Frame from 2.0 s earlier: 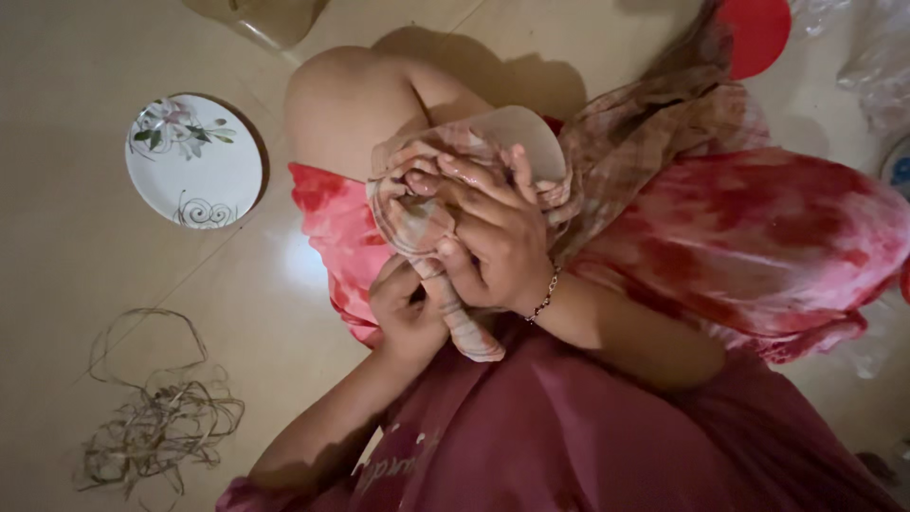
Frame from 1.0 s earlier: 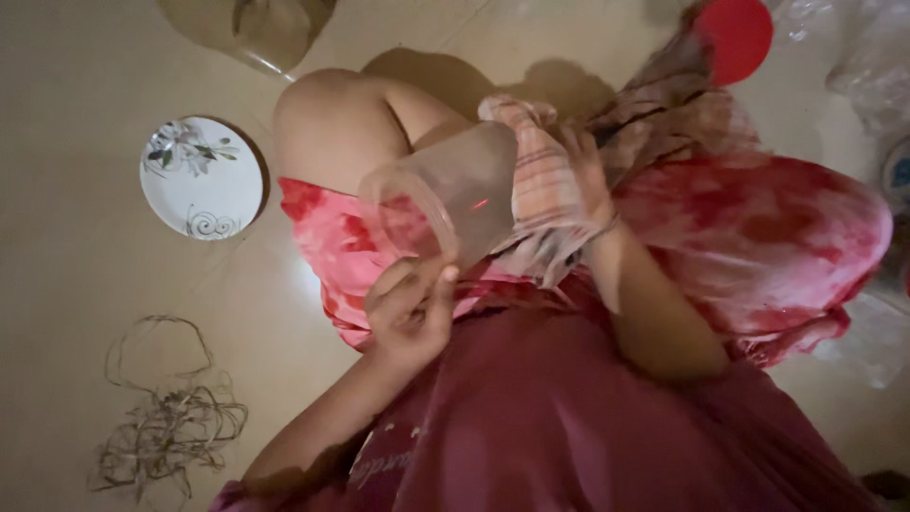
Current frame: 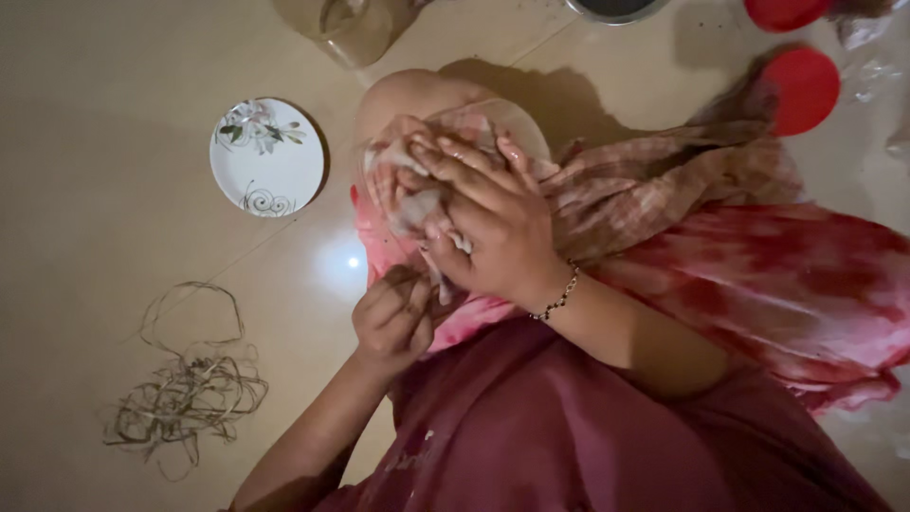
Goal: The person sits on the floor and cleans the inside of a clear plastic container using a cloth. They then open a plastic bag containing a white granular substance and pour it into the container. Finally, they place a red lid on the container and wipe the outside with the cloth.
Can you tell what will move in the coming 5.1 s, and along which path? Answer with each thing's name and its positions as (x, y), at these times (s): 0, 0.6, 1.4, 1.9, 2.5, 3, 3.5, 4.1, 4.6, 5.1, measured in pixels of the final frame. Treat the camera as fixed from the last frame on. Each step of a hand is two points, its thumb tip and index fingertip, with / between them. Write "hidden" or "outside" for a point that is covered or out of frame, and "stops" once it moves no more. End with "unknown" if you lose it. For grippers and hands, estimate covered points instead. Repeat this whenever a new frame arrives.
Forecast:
clear plastic container: (462, 164) (465, 222) (460, 181) (477, 215) (460, 216) (498, 244) (477, 236) (485, 258) (409, 174) (476, 175)
pink plaid cloth: (555, 192) (649, 194) (615, 200) (658, 189) (593, 209) (630, 218) (598, 219) (603, 205) (597, 199) (599, 180)
left hand: (421, 300)/(427, 281) (427, 310)/(429, 306) (464, 237)/(452, 250) (454, 282)/(419, 280) (444, 266)/(432, 274) (472, 310)/(433, 301) (415, 256)/(398, 289) (406, 288)/(392, 277) (321, 190)/(339, 229) (393, 224)/(399, 216)
right hand: (437, 213)/(418, 172) (542, 200)/(520, 162) (492, 224)/(483, 191) (602, 156)/(587, 124) (438, 216)/(443, 186) (598, 200)/(582, 179) (454, 296)/(439, 244) (544, 141)/(525, 152) (474, 250)/(450, 200) (552, 137)/(514, 129)

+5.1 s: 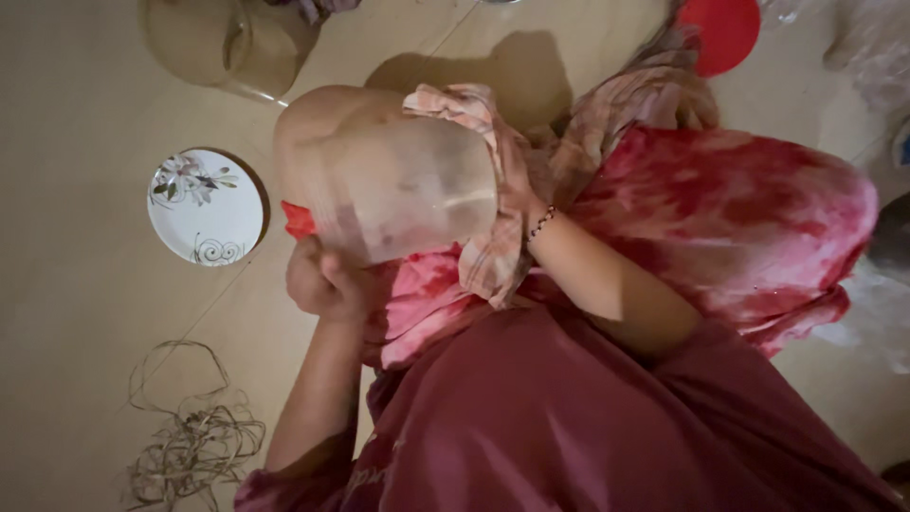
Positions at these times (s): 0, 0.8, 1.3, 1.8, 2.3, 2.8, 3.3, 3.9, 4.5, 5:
clear plastic container: (402, 189) (472, 131) (482, 123) (547, 130) (553, 105) (470, 108) (466, 129) (472, 263) (464, 254) (470, 262)
pink plaid cloth: (533, 164) (575, 218) (623, 169) (632, 243) (608, 220) (645, 178) (695, 104) (577, 158) stops
left hand: (329, 257)/(341, 246) (430, 239)/(307, 196) (448, 163)/(472, 104) (482, 171)/(540, 104) (452, 132)/(570, 128) (369, 122)/(459, 63) (350, 179)/(420, 85) (478, 335)/(527, 224) (475, 299)/(546, 252) (517, 307)/(556, 276)
right hand: (479, 134)/(443, 134) (542, 166)/(535, 95) (570, 184)/(605, 132) (566, 217)/(616, 165) (515, 257)/(515, 222) (624, 213)/(634, 176) (849, 79)/(804, 82) (557, 325)/(541, 301) (444, 279)/(419, 250) (497, 224)/(478, 186)

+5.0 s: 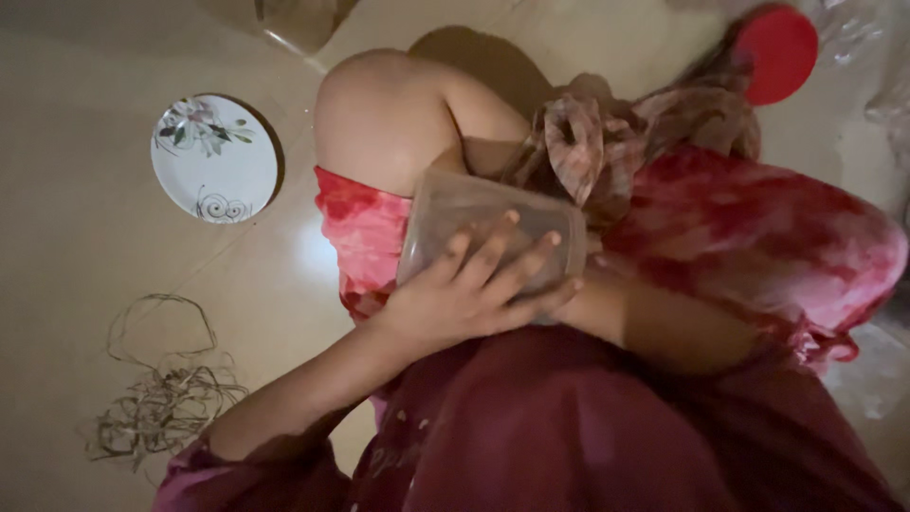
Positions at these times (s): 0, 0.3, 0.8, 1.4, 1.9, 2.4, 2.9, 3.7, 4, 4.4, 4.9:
clear plastic container: (491, 245) (491, 246) (516, 234) (508, 217) (506, 213) (473, 182) (464, 194) (467, 228) (489, 227) (505, 226) (518, 206)
pink plaid cloth: (611, 142) (611, 142) (611, 142) (611, 142) (611, 142) (665, 252) (658, 158) (659, 133) (616, 197) (623, 167) (634, 156)
left hand: (531, 299)/(579, 275) (513, 348)/(567, 285) (552, 244)/(606, 143) (570, 209)/(624, 156) (564, 185)/(624, 116) (453, 113)/(471, 60) (426, 135)/(436, 88) (424, 192)/(434, 131) (488, 199)/(491, 113) (539, 231)/(548, 108) (585, 193)/(583, 75)
right hand: (521, 208)/(507, 165) (548, 199)/(542, 154) (545, 196)/(549, 143) (549, 190)/(559, 149) (535, 147)/(531, 124) (751, 250)/(750, 197) (741, 147)/(749, 99) (647, 189)/(659, 187) (562, 274)/(537, 258) (465, 193)/(438, 181) (498, 164)/(448, 160)

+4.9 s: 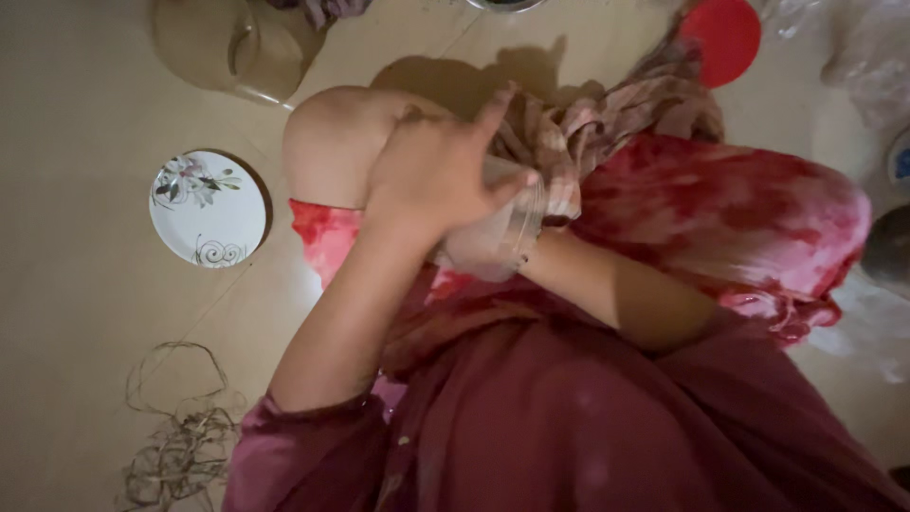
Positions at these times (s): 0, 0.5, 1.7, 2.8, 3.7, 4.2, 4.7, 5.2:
clear plastic container: (469, 202) (461, 186) (469, 211) (461, 205) (377, 225) (384, 259) (413, 223) (446, 249)
pink plaid cloth: (569, 139) (573, 129) (577, 139) (554, 138) (573, 239) (604, 132) (605, 195) (528, 263)
left hand: (529, 180)/(505, 73) (517, 137)/(479, 70) (510, 143)/(498, 84) (524, 164)/(494, 100) (355, 152)/(342, 75) (324, 206)/(334, 103) (383, 163)/(367, 86) (447, 163)/(409, 79)
right hand: (450, 169)/(404, 174) (433, 138)/(377, 146) (481, 157)/(431, 145) (453, 166)/(407, 166) (531, 253)/(489, 243) (694, 154)/(704, 107) (625, 164)/(605, 158) (481, 251)/(471, 243)

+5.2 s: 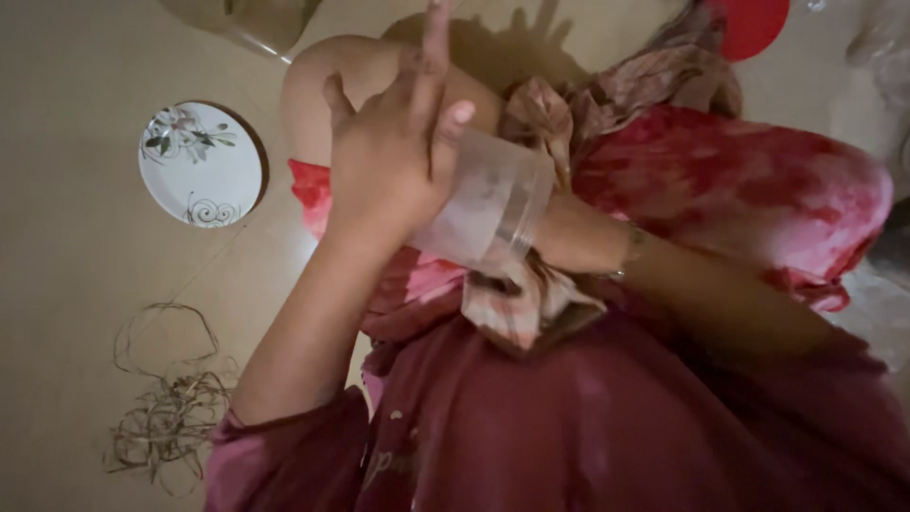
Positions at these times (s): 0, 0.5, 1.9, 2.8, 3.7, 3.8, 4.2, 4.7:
clear plastic container: (462, 196) (483, 177) (552, 101) (504, 155) (454, 124) (449, 126) (445, 125) (446, 205)
pink plaid cloth: (537, 228) (554, 245) (613, 242) (632, 109) (601, 61) (604, 44) (571, 74) (599, 46)
left hand: (469, 104)/(436, 9) (455, 136)/(418, 39) (585, 204)/(479, 86) (536, 246)/(449, 76) (495, 186)/(386, 23) (492, 185)/(388, 29) (464, 180)/(360, 39) (453, 234)/(435, 117)
right hand: (490, 214)/(479, 207) (594, 171)/(527, 166) (652, 174)/(646, 172) (591, 237)/(593, 223) (568, 132)/(556, 87) (532, 142)/(513, 121) (562, 92)/(552, 77) (571, 178)/(554, 160)

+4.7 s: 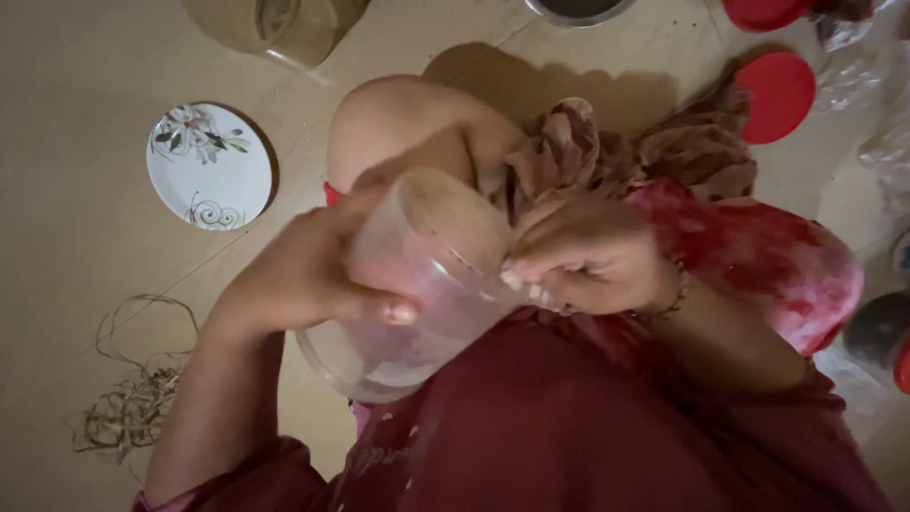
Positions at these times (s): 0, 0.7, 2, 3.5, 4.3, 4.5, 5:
clear plastic container: (412, 284) (373, 245) (386, 263) (389, 250) (392, 252) (389, 249) (395, 237)
pink plaid cloth: (583, 164) (530, 165) (538, 162) (553, 161) (572, 165) (570, 168) (566, 186)
left hand: (413, 322)/(416, 187) (472, 297)/(379, 189) (483, 296)/(415, 218) (477, 304)/(399, 202) (471, 314)/(391, 208) (467, 311)/(384, 209) (474, 294)/(386, 186)
right hand: (538, 283)/(522, 269) (481, 284)/(481, 274) (472, 254)/(478, 238) (472, 292)/(469, 283) (474, 197)/(457, 175) (501, 230)/(487, 210) (474, 283)/(475, 277)

